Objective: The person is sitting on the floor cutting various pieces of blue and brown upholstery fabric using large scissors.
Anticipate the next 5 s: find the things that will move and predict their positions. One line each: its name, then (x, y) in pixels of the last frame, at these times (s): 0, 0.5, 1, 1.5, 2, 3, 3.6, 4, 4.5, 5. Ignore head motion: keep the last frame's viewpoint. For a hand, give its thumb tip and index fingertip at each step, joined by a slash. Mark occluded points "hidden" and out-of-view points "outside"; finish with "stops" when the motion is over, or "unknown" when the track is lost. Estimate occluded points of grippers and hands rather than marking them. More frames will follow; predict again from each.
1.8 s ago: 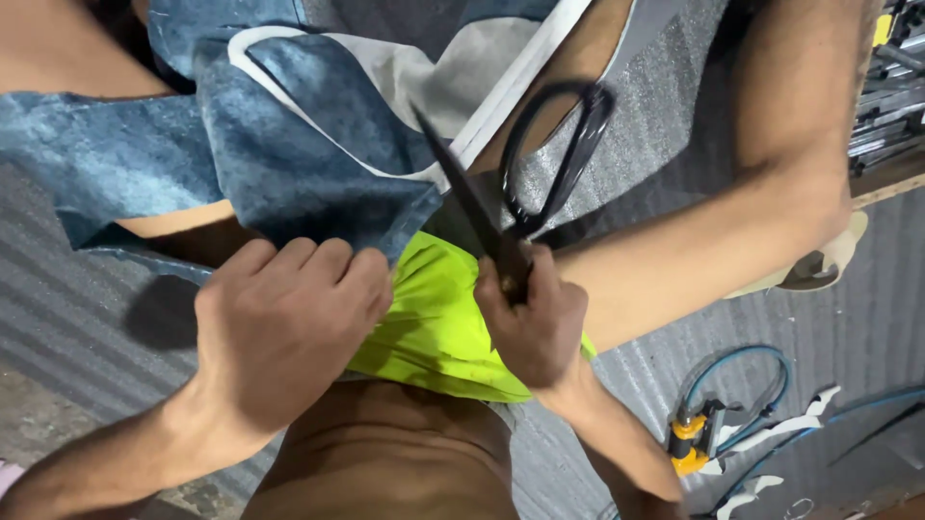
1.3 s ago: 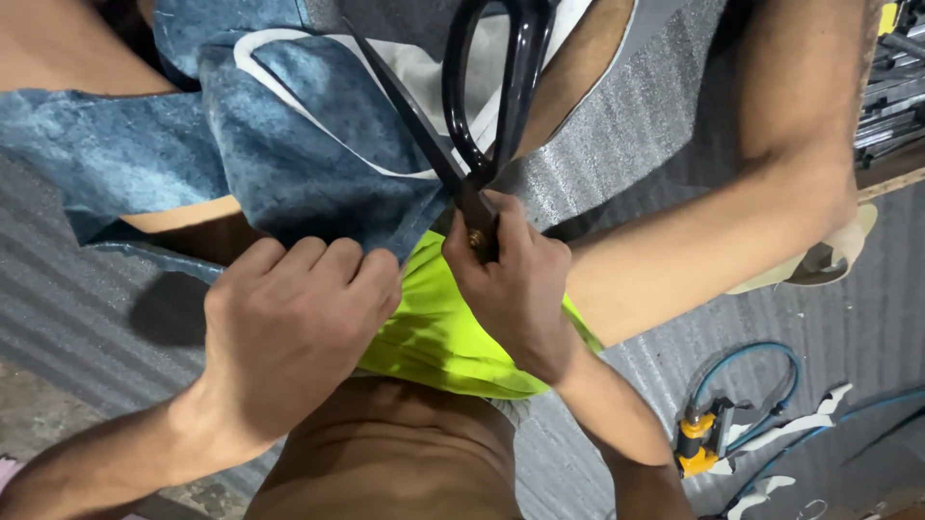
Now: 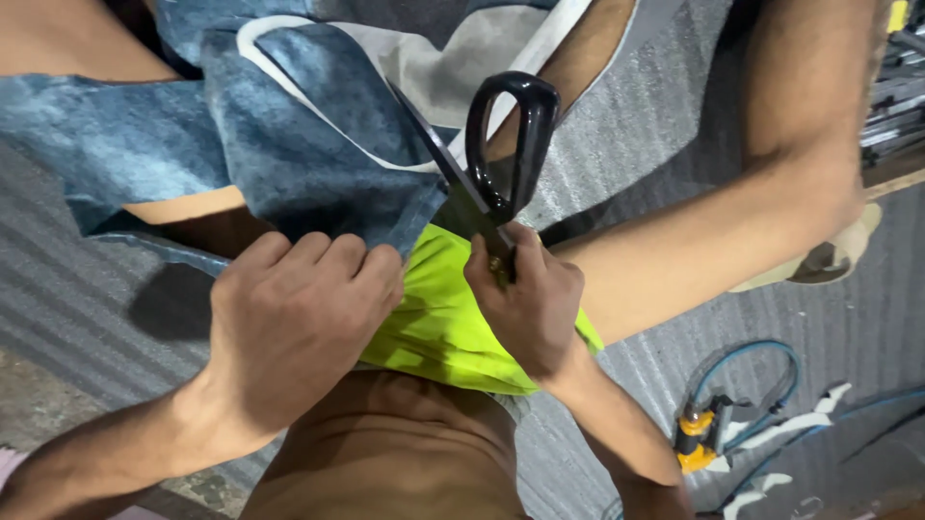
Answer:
large black scissors: (494, 220) (451, 205) (486, 230) (453, 222) (488, 260) (437, 248) (431, 252) (503, 248) (621, 318) (629, 264)
blue upholstery cover with white piping: (361, 116) (369, 128) (348, 146) (345, 150) (345, 155) (345, 167) (341, 186) (360, 165) (394, 97) (393, 63)
left hand: (394, 265)/(358, 296) (369, 310)/(344, 326) (332, 340)/(307, 361) (341, 348)/(310, 364) (326, 351)/(293, 368) (305, 384)/(272, 399) (283, 422)/(249, 435) (339, 346)/(301, 316) (439, 229)/(398, 207) (424, 177)/(422, 169)
right hand: (476, 240)/(501, 231) (440, 232)/(463, 216) (456, 259)/(483, 251) (433, 244)/(459, 233) (462, 279)/(488, 283) (426, 270)/(447, 264) (413, 273)/(437, 273) (468, 272)/(488, 274) (579, 319)/(579, 327) (592, 266)/(589, 270)

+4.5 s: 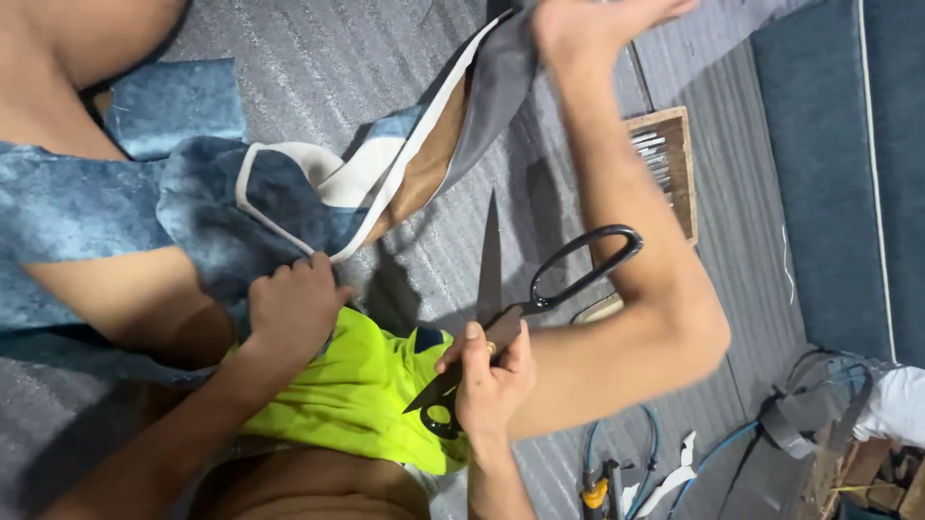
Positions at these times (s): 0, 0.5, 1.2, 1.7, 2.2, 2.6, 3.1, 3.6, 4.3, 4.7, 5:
large black scissors: (503, 318) (503, 289) (453, 167) (426, 150) (413, 196) (413, 161) (396, 211) (397, 171) (421, 219) (420, 219) (395, 208)
blue upholstery cover with white piping: (318, 191) (315, 172) (360, 112) (344, 107) (339, 110) (336, 113) (325, 117) (337, 124) (335, 141) (340, 135) (350, 145)
left hand: (355, 293)/(318, 277) (338, 257)/(336, 251) (388, 173)/(371, 186) (384, 170)/(367, 180) (344, 201)/(332, 209) (347, 208)/(329, 220) (299, 226)/(283, 236) (310, 243)/(291, 252) (263, 273)/(244, 283) (376, 193)/(327, 179) (356, 200)/(341, 203)
right hand: (475, 324)/(476, 332) (478, 294)/(477, 298) (436, 175)/(436, 180) (414, 162)/(420, 161) (403, 211)/(411, 211) (403, 176)/(409, 175) (387, 227)/(395, 226) (388, 185)/(395, 185) (401, 226)/(405, 230) (407, 224)/(412, 228) (385, 217)/(393, 214)

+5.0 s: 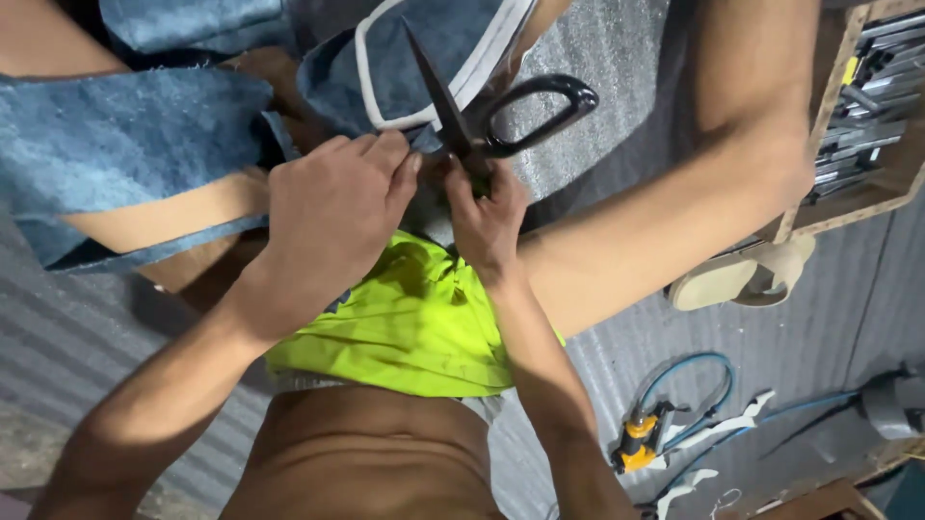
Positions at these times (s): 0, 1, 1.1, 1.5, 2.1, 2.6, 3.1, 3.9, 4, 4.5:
large black scissors: (474, 147) (452, 149) (447, 144) (428, 181) (496, 186) (486, 134) (515, 99) (567, 148) (564, 164) (537, 180)
blue upholstery cover with white piping: (412, 69) (391, 81) (392, 78) (388, 86) (397, 73) (406, 84) (429, 131) (464, 134) (454, 133) (444, 133)
left hand: (415, 161)/(395, 159) (338, 233)/(323, 237) (342, 238)/(325, 244) (319, 255)/(301, 264) (425, 178)/(349, 128) (335, 197)/(321, 195) (506, 306)/(479, 220) (450, 191)/(447, 185) (431, 183)/(426, 165) (398, 175)/(396, 170)
right hand: (459, 160)/(470, 155) (431, 170)/(443, 172) (431, 161)/(439, 160) (419, 202)/(427, 191) (473, 189)/(476, 187) (445, 122)/(468, 126) (477, 122)/(474, 115) (538, 155)/(535, 147) (521, 197)/(529, 164) (475, 208)/(500, 187)

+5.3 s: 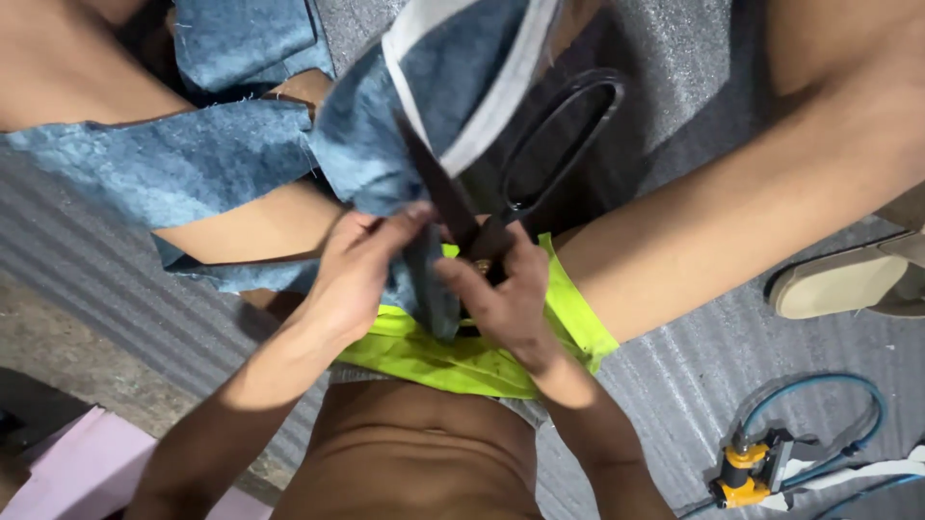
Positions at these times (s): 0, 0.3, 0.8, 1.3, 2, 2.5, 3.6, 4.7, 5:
large black scissors: (488, 231) (510, 198) (500, 214) (456, 200) (495, 246) (462, 220) (476, 253) (486, 281) (471, 280)
blue upholstery cover with white piping: (422, 116) (404, 117) (408, 116) (403, 118) (422, 119) (417, 119) (423, 131) stops
left hand: (418, 215)/(434, 212) (371, 225)/(386, 213) (373, 236)/(389, 243) (376, 238)/(402, 238) (385, 256)/(398, 282) (392, 265)/(404, 290) (375, 318)/(384, 331) (362, 358)/(354, 370) (356, 362)/(348, 373)
right hand: (434, 264)/(464, 239) (481, 205)/(486, 193) (465, 213)/(477, 219) (428, 206)/(446, 197) (474, 253)/(489, 244) (435, 222)/(447, 210) (449, 254)/(464, 254) (467, 284)/(486, 297) (449, 281)/(469, 273)

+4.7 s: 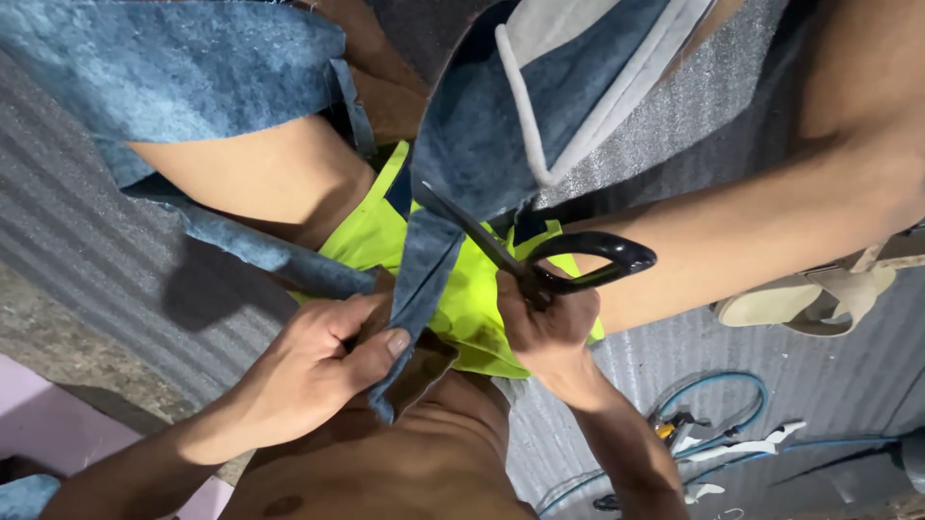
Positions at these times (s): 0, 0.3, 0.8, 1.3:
large black scissors: (526, 272) (517, 270) (469, 235) (460, 239)
blue upholstery cover with white piping: (513, 113) (507, 110) (504, 107) (492, 104)
left hand: (403, 340)/(387, 350) (395, 343)/(379, 353) (384, 354)/(378, 350) (367, 358)/(356, 371)
right hand: (505, 272)/(524, 288) (494, 268)/(517, 263) (446, 243)/(465, 224) (438, 239)/(446, 230)

